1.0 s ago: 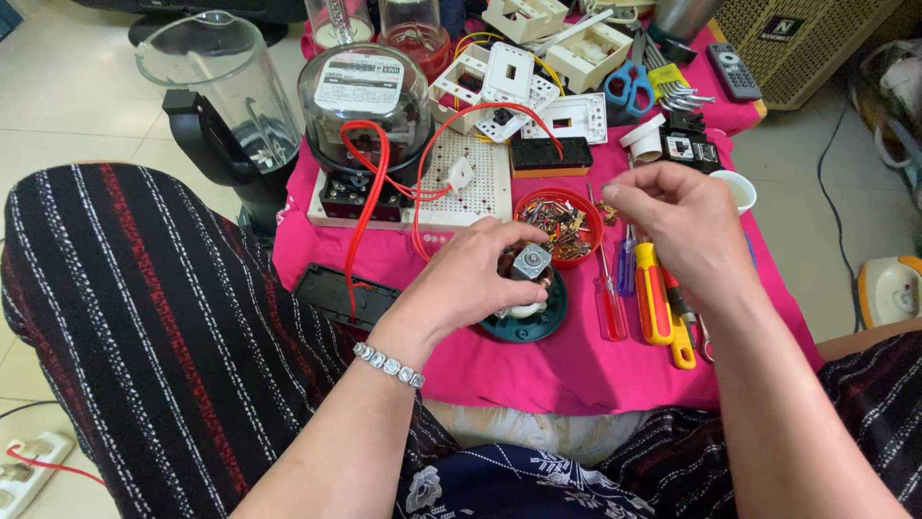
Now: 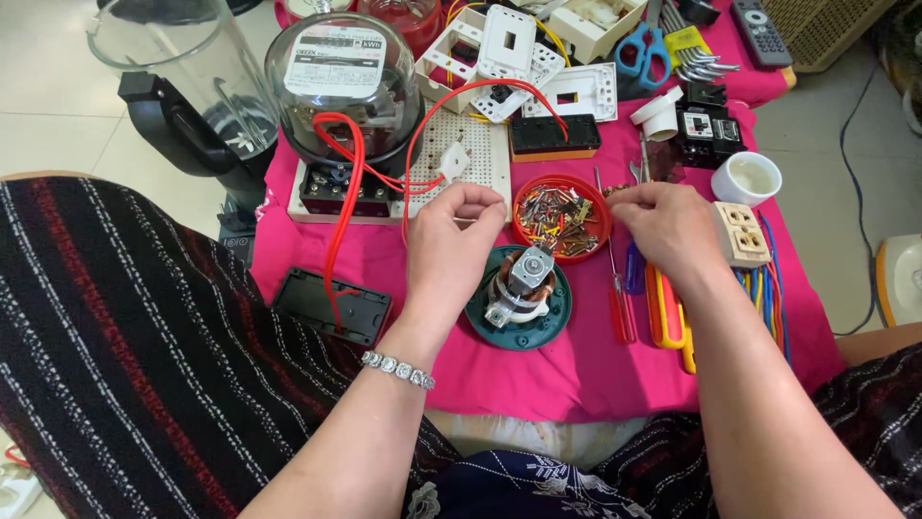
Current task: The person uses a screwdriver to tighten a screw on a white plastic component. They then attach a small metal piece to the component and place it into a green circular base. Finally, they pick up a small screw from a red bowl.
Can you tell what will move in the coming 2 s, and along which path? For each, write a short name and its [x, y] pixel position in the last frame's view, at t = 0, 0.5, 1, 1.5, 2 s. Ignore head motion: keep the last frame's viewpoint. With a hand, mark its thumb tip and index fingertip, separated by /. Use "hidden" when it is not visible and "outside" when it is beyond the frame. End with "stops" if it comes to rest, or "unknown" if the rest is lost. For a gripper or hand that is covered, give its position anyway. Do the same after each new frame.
left hand: [500, 214]/[502, 206] [507, 229]/[506, 225] stops
right hand: [615, 212]/[613, 202] [625, 224]/[581, 222] [633, 224]/[591, 224] [632, 226]/[588, 230] [620, 230]/[593, 224]

